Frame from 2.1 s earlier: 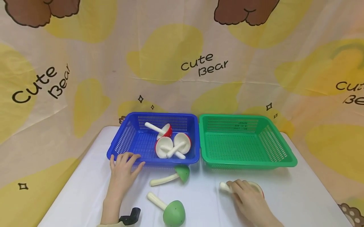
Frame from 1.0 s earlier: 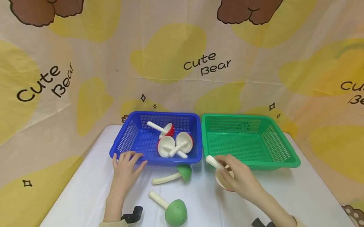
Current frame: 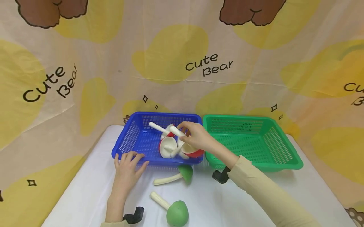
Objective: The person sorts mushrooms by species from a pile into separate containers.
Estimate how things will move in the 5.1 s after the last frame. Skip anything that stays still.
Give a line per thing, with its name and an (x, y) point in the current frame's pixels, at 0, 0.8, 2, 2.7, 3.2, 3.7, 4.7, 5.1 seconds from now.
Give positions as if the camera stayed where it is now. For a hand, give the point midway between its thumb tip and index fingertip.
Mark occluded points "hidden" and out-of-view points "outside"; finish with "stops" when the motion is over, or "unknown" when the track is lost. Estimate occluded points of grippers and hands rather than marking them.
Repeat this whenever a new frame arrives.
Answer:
red-capped toy mushroom: (188, 144) (157, 137) (148, 143) stops
left hand: (144, 160) (144, 160) (144, 160) (143, 160) (145, 159) (147, 159) (174, 178) (177, 190)
right hand: (177, 135) (147, 127) (144, 134) (162, 139) (176, 142) (196, 151) (248, 161) (263, 162)

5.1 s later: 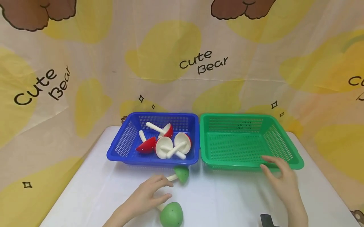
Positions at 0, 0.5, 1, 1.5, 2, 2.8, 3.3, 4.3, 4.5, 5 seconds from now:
green-capped toy mushroom: (166, 211) (166, 211) (166, 211) (166, 212) (174, 207) (198, 186) (216, 176) (245, 153) (247, 149) (245, 140)
left hand: (170, 192) (161, 201) (163, 206) (162, 209) (168, 204) (189, 184) (206, 173) (233, 151) (235, 148) (234, 142)

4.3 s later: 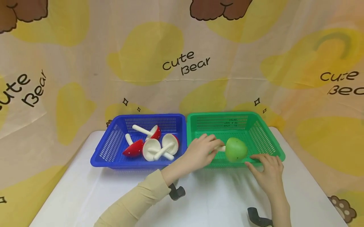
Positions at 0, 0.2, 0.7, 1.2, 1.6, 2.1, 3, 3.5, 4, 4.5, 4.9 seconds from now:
green-capped toy mushroom: (229, 149) (231, 146) (230, 137) (225, 145) (224, 148) (222, 155) stops
left hand: (218, 149) (220, 145) (220, 140) (217, 145) (215, 148) (217, 142) (203, 144) (194, 155) (177, 169) (162, 178) (156, 179)

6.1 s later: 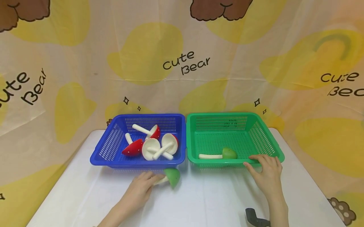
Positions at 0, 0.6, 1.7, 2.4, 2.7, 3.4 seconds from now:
green-capped toy mushroom: (166, 179) (177, 177) (206, 153) (219, 140) (219, 139) (216, 141)
left hand: (156, 182) (166, 180) (194, 155) (209, 142) stops

